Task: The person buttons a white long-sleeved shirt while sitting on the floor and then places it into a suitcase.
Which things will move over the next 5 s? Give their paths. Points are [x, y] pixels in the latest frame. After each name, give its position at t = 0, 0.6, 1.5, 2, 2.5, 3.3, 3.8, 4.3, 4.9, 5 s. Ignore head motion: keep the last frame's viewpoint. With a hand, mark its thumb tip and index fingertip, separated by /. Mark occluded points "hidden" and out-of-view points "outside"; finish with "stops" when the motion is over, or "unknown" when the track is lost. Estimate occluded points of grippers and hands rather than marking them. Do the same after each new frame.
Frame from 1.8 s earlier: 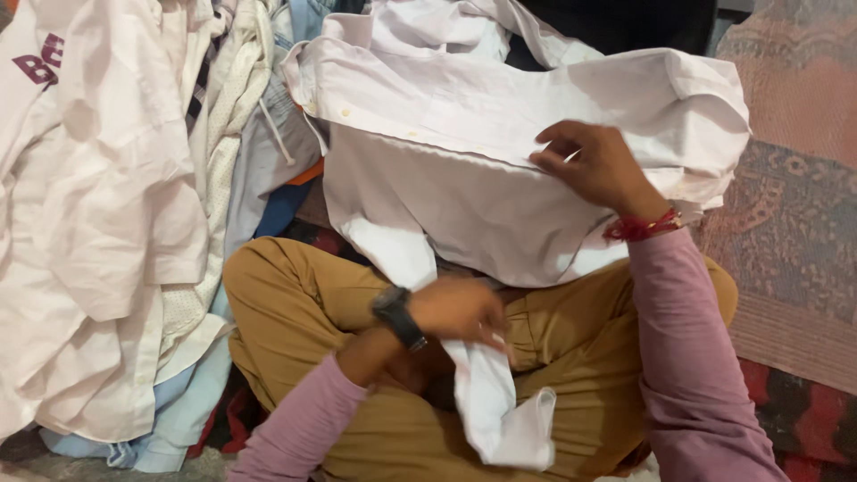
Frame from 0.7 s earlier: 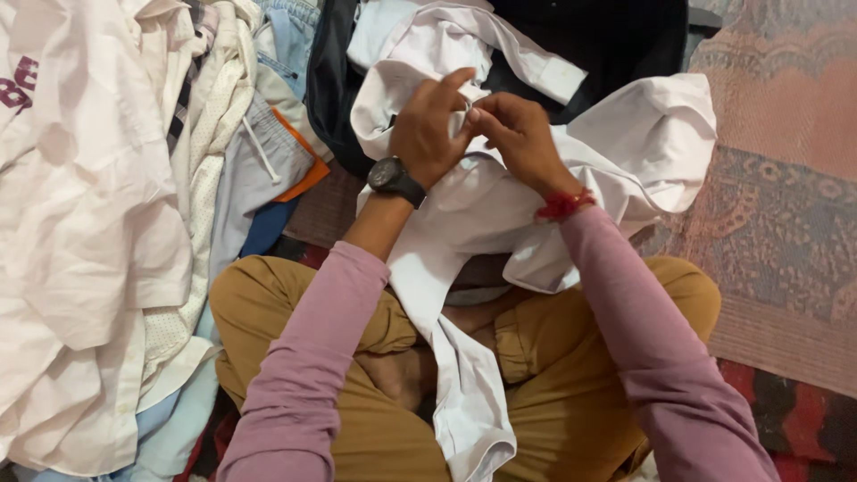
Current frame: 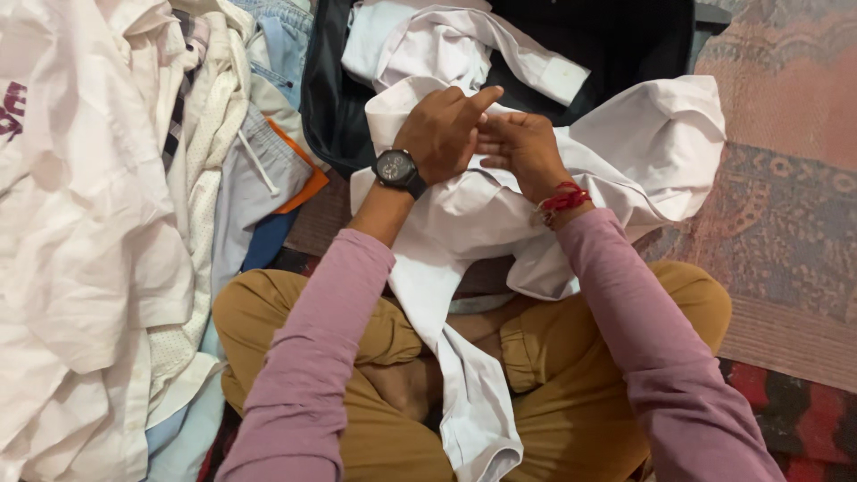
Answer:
left hand: [472, 126]/[492, 84] [499, 113]/[503, 94] [483, 115]/[478, 117] [494, 125]/[478, 123] [480, 115]/[473, 112] [479, 120]/[476, 111] [471, 112]/[472, 122] [481, 120]/[464, 109] [481, 133]/[481, 120] [478, 128]/[478, 116]
right hand: [487, 114]/[480, 126] [512, 101]/[499, 109] [504, 107]/[501, 108] [505, 105]/[499, 112] [498, 107]/[496, 111] [486, 117]/[485, 117] [486, 110]/[484, 113] [482, 116]/[485, 115] [490, 127]/[497, 122] [488, 122]/[496, 120]

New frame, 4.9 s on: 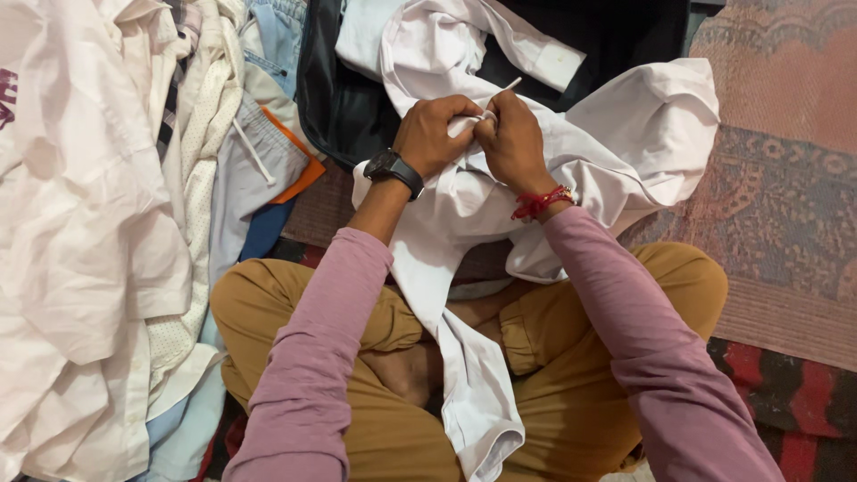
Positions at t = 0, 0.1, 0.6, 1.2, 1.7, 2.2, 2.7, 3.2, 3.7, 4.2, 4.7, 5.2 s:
left hand: [477, 123]/[476, 111] [474, 118]/[474, 107] [470, 109]/[464, 107] [460, 108]/[462, 111] [467, 113]/[462, 112] [460, 122]/[464, 127] [475, 132]/[461, 114] [467, 120]/[458, 115] [468, 123]/[460, 118] [465, 119]/[460, 116] [462, 114]/[458, 111] [457, 123]/[460, 113]
right hand: [486, 118]/[493, 113] [484, 113]/[491, 111] [474, 118]/[484, 112] [472, 116]/[476, 111] [473, 116]/[483, 112] [472, 116]/[476, 108] [510, 78]/[509, 74] [476, 113]/[481, 119] [477, 117]/[481, 116] [476, 122]/[483, 129] [475, 113]/[472, 119] [521, 78]/[516, 79]

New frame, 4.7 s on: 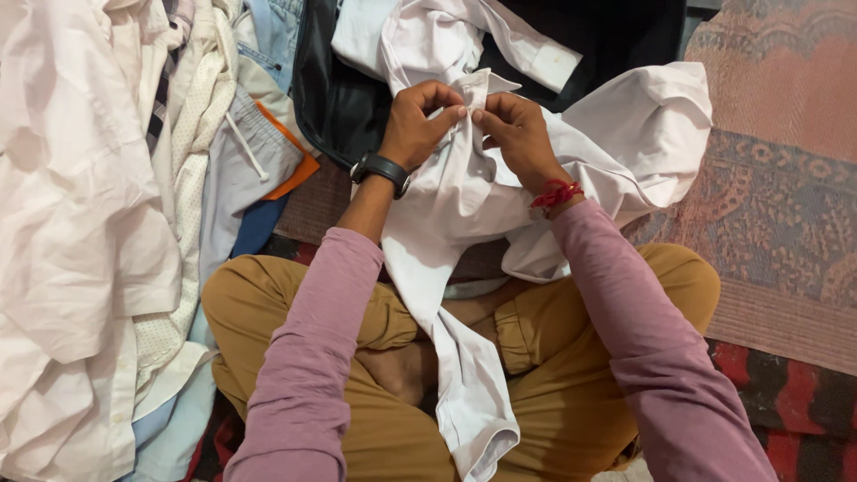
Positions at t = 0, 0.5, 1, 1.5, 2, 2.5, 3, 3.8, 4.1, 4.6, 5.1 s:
left hand: [464, 110]/[459, 107] [459, 120]/[461, 109] [470, 118]/[462, 119] [473, 130]/[463, 128] [475, 127]/[465, 125] [468, 127]/[462, 124] [472, 128]/[465, 123] [480, 138]/[478, 128] [479, 127]/[469, 136] [468, 137]/[458, 134] [476, 137]/[459, 137]
right hand: [477, 110]/[473, 116] [524, 76]/[518, 76] [475, 125]/[479, 113] [488, 107]/[490, 111] [484, 119]/[487, 116] [482, 118]/[489, 120] [484, 117]/[496, 117] [476, 114]/[472, 105] [500, 120]/[504, 116] [496, 111]/[503, 108] [479, 124]/[486, 115]

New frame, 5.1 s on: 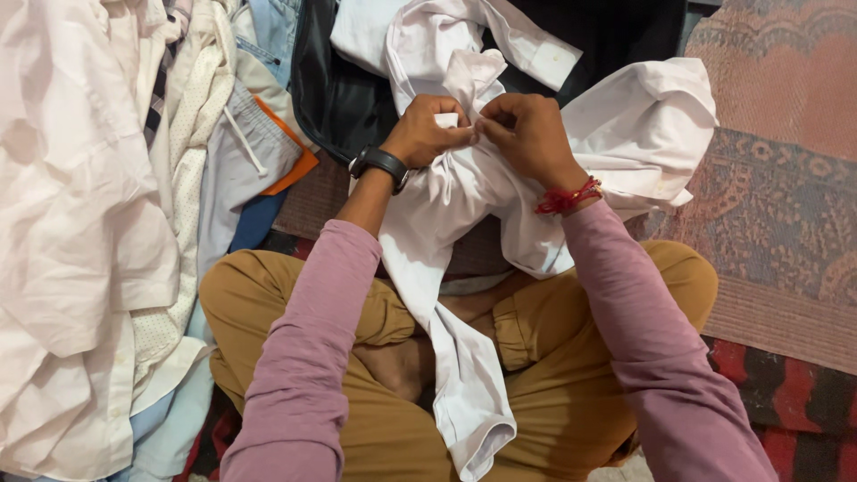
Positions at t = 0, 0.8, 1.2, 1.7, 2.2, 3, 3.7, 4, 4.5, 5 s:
left hand: [476, 137]/[459, 137] [473, 139]/[460, 136] [475, 141]/[462, 138] [470, 143]/[460, 139] [472, 152]/[477, 138] [459, 119]/[458, 124] [469, 129]/[463, 129] [470, 131]/[460, 135] [465, 135]/[464, 129] [468, 133]/[460, 135]
right hand: [479, 124]/[486, 115] [481, 124]/[485, 128] [483, 124]/[501, 127] [490, 112]/[501, 117] [483, 102]/[489, 102] [478, 130]/[484, 131] [481, 119]/[482, 115] [477, 119]/[483, 112] [479, 127]/[480, 131] [479, 126]/[475, 126]

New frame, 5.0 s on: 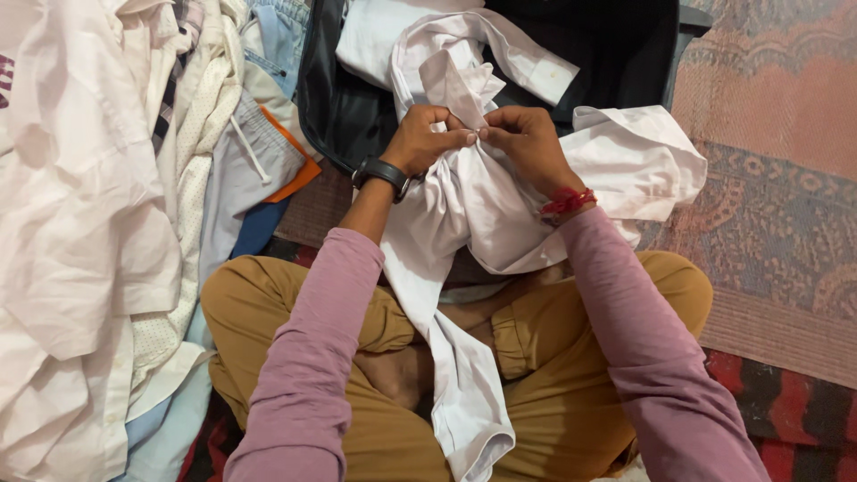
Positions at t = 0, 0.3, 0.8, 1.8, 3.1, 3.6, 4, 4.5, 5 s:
left hand: [471, 138]/[463, 140] [469, 136]/[461, 136] [473, 149]/[474, 148] [480, 152]/[473, 146] [471, 140]/[469, 135] [469, 137]/[463, 135] [477, 138]/[469, 138] [474, 141]/[467, 143] [462, 105]/[450, 128]
right hand: [482, 132]/[478, 131] [481, 129]/[474, 127] [505, 103]/[500, 105] [485, 116]/[483, 129] [489, 130]/[495, 138] [480, 130]/[480, 134] [481, 131]/[485, 139] [486, 145]/[497, 148] [533, 188]/[547, 180]

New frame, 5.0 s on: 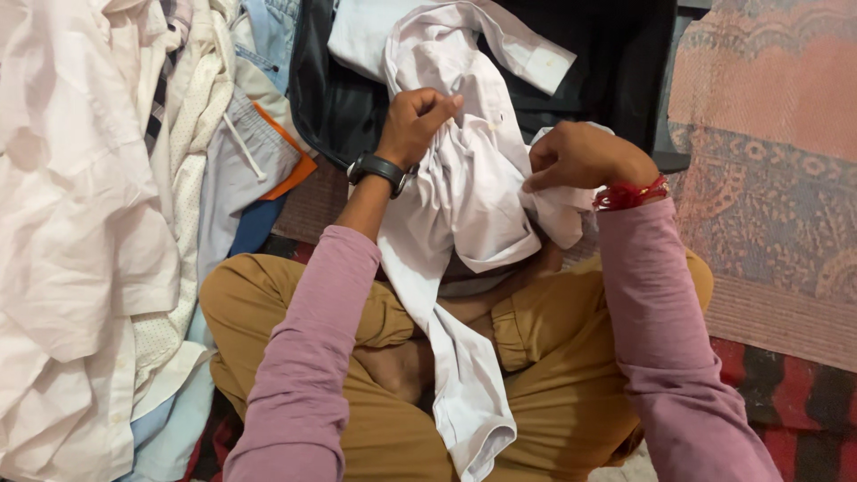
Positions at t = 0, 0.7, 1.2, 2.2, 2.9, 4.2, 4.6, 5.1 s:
white long-sleeved shirt: [479, 177] [488, 173] [486, 176] [474, 180] [497, 157] [469, 152] [470, 156] [464, 162]
left hand: [458, 99]/[447, 124] [453, 107]/[456, 106] [452, 112]/[457, 110] [469, 139]/[448, 114] [432, 108]/[407, 104] [454, 134]/[426, 144] [451, 138]/[423, 157] [449, 130]/[420, 150]
right hand: [531, 182]/[546, 174] [553, 114]/[555, 115] [529, 162]/[534, 153] [501, 164]/[507, 166] [631, 79]/[621, 88] [539, 122]/[540, 123] [516, 141]/[522, 136] [509, 139]/[515, 140]

